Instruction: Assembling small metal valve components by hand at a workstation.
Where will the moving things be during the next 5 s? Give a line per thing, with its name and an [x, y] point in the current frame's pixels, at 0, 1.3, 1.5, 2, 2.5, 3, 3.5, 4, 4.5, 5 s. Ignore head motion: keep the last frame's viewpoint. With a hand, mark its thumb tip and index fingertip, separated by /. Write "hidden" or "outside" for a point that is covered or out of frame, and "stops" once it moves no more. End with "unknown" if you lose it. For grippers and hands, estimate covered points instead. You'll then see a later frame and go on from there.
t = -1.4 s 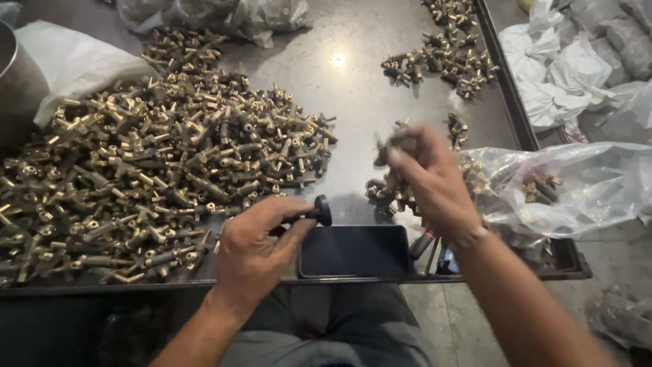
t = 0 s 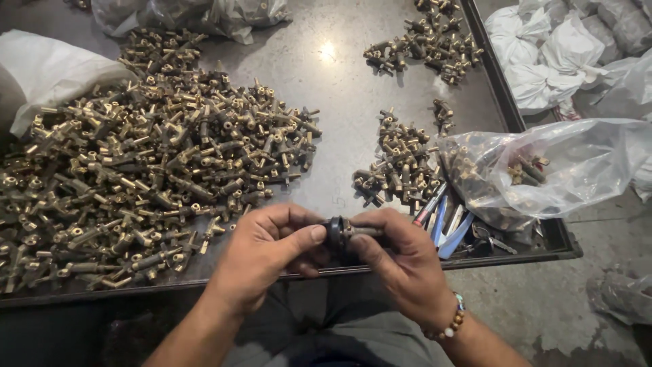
black knob tool: [333, 233] [304, 222] [298, 221] [330, 218] [353, 205] [353, 210] [341, 221] [350, 217] [306, 207] [309, 209]
small brass valve: hidden [364, 184] [372, 181] [402, 156] [384, 200] [378, 208] [359, 219] [369, 221] hidden hidden
left hand: [316, 232]/[323, 227] [295, 234]/[294, 218] [289, 234]/[286, 218] [320, 229]/[317, 216] [341, 215]/[340, 203] [338, 220]/[338, 203] [325, 218]/[332, 215] [324, 233]/[339, 218] [297, 220]/[293, 203] [300, 222]/[298, 205]
right hand: [359, 241]/[354, 228] [360, 193]/[367, 179] [365, 191]/[370, 176] [384, 169]/[390, 164] [395, 203]/[391, 192] [379, 216]/[373, 205] [367, 234]/[366, 216] [370, 223]/[363, 220] [357, 153]/[361, 130] [374, 172]/[386, 163]

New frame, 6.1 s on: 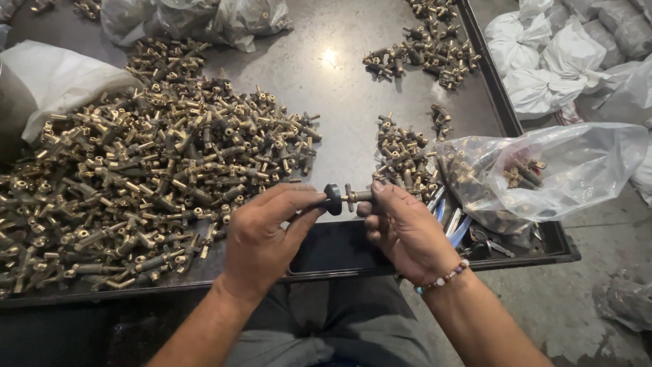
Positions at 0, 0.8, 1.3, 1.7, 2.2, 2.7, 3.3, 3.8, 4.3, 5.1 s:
black knob tool: [331, 200] [330, 217] [335, 227] [332, 236] [333, 230] [272, 209] [317, 208] [332, 215] [329, 220] [336, 230]
small brass valve: [362, 197] [353, 215] [354, 227] [354, 235] [353, 230] hidden hidden hidden hidden hidden
small brass valve: hidden hidden hidden hidden hidden hidden [382, 179] [362, 215] [346, 220] [355, 231]
left hand: [322, 210]/[321, 195] [316, 218]/[320, 210] [321, 239]/[321, 224] [315, 243]/[321, 232] [313, 245]/[319, 229] [263, 220]/[258, 205] [308, 218]/[303, 204] [317, 226]/[315, 210] [309, 219]/[317, 210] [319, 233]/[324, 229]
right hand: [380, 187]/[375, 195] [353, 223]/[347, 216] [360, 226]/[351, 235] [353, 244]/[351, 231] [359, 229]/[350, 239] [334, 138]/[336, 92] [380, 190]/[388, 175] [372, 220]/[364, 211] [356, 233]/[354, 218] [361, 247]/[358, 229]

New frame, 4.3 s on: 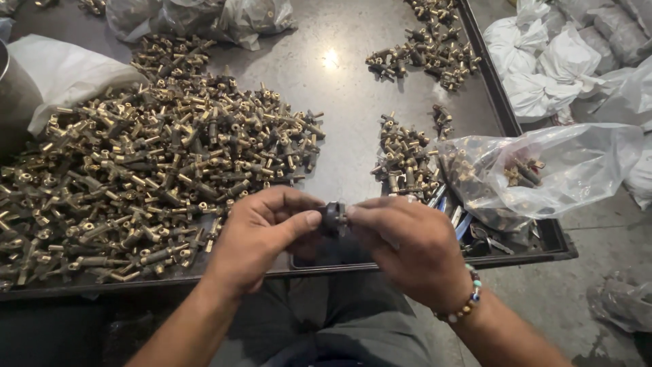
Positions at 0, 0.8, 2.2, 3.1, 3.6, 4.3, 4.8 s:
black knob tool: [331, 218] [338, 228] [276, 212] [323, 218] [338, 211] [341, 214] [331, 221]
small brass valve: [348, 218] [357, 229] hidden hidden hidden hidden hidden
small brass valve: hidden hidden [400, 168] [378, 187] [366, 203] [360, 216] [350, 224]
left hand: [311, 217]/[319, 209] [321, 231]/[326, 227] [267, 223]/[263, 211] [314, 231]/[311, 215] [326, 227]/[327, 210] [329, 226]/[326, 212] [317, 229]/[315, 215]
right hand: [358, 231]/[356, 215] [363, 244]/[361, 226] [403, 173]/[401, 164] [378, 191]/[384, 177] [374, 186]/[373, 199] [356, 206]/[354, 218] [351, 220]/[345, 234]

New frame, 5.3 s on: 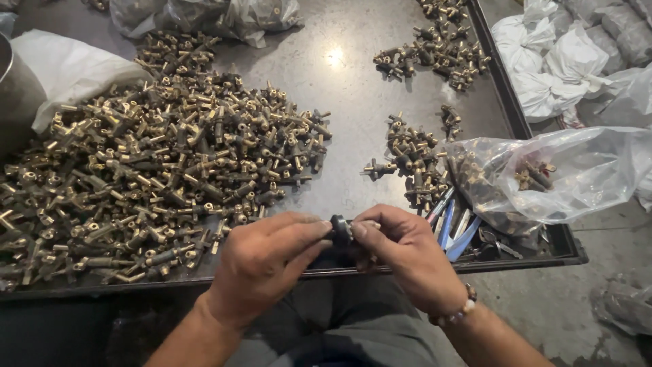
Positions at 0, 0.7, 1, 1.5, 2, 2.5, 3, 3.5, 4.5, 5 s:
black knob tool: [339, 230] [349, 234] [339, 240] [283, 219] [311, 214] [343, 213] [338, 226] [351, 233] [298, 215] [303, 220]
small brass valve: [379, 169] [379, 169] [379, 169] [379, 169] [379, 168] [368, 212] [363, 224] [372, 236] hidden hidden
left hand: [322, 245]/[323, 228] [319, 253]/[333, 236] [325, 256]/[322, 238] [277, 229]/[267, 218] [303, 225]/[298, 212] [332, 226]/[331, 207] [319, 225]/[325, 220] [325, 253]/[338, 235] [292, 227]/[284, 214] [298, 232]/[292, 220]
right hand: [360, 231]/[352, 234] [376, 229]/[368, 244] [366, 241]/[357, 246] [368, 160]/[362, 133] [380, 181]/[380, 165] [378, 207]/[367, 213] [360, 232]/[354, 221] [376, 218]/[368, 243] [383, 123]/[398, 109] [361, 155]/[359, 150]

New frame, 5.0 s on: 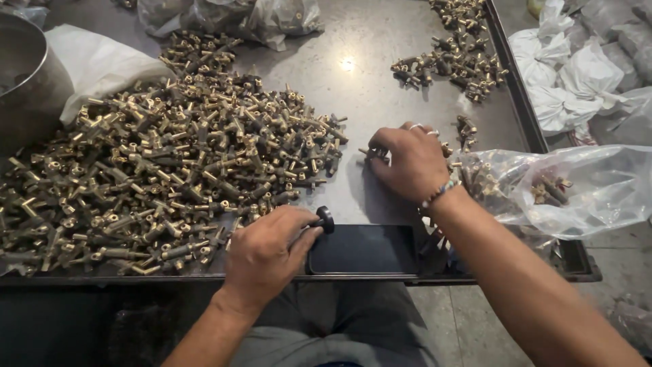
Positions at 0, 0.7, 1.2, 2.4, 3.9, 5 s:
black knob tool: [323, 219] [362, 216] [355, 227] [320, 218] [344, 203] [366, 223]
small brass valve: [377, 154] [381, 215] [372, 228] hidden hidden hidden
small brass valve: hidden hidden hidden hidden [384, 202] [383, 224]
left hand: [318, 231]/[313, 218] [349, 226]/[349, 210] [340, 228]/[345, 222] [309, 227]/[306, 210] [332, 209]/[330, 197] [342, 240]/[353, 226]
right hand: [379, 157]/[377, 152] [397, 204]/[381, 230] [379, 226]/[368, 228] [320, 200]/[325, 142] [397, 199]/[383, 204] [392, 212]/[383, 236]

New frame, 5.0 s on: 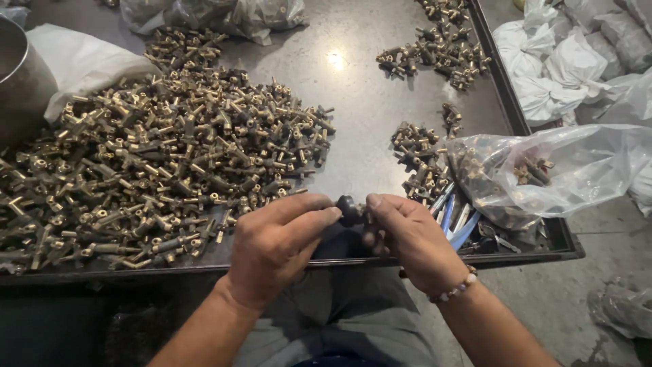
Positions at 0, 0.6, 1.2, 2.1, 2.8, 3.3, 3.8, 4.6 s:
black knob tool: [346, 209] [307, 201] [308, 206] [333, 208] [343, 217] [306, 200] [316, 210] [337, 209]
small brass valve: hidden hidden [372, 153] [358, 210] [363, 219] [308, 156] hidden hidden
small brass valve: hidden hidden hidden hidden hidden hidden [386, 176] [377, 195]
left hand: [324, 227]/[333, 212] [297, 214]/[294, 199] [300, 216]/[299, 202] [322, 220]/[321, 204] [329, 227]/[330, 211] [295, 211]/[293, 196] [307, 219]/[305, 205] [326, 220]/[326, 206]
right hand: [375, 200]/[367, 224] [395, 125]/[401, 103] [367, 157]/[367, 152] [358, 220]/[355, 209] [367, 221]/[361, 220] [345, 173]/[332, 153] [383, 185]/[386, 174] [396, 198]/[396, 192]

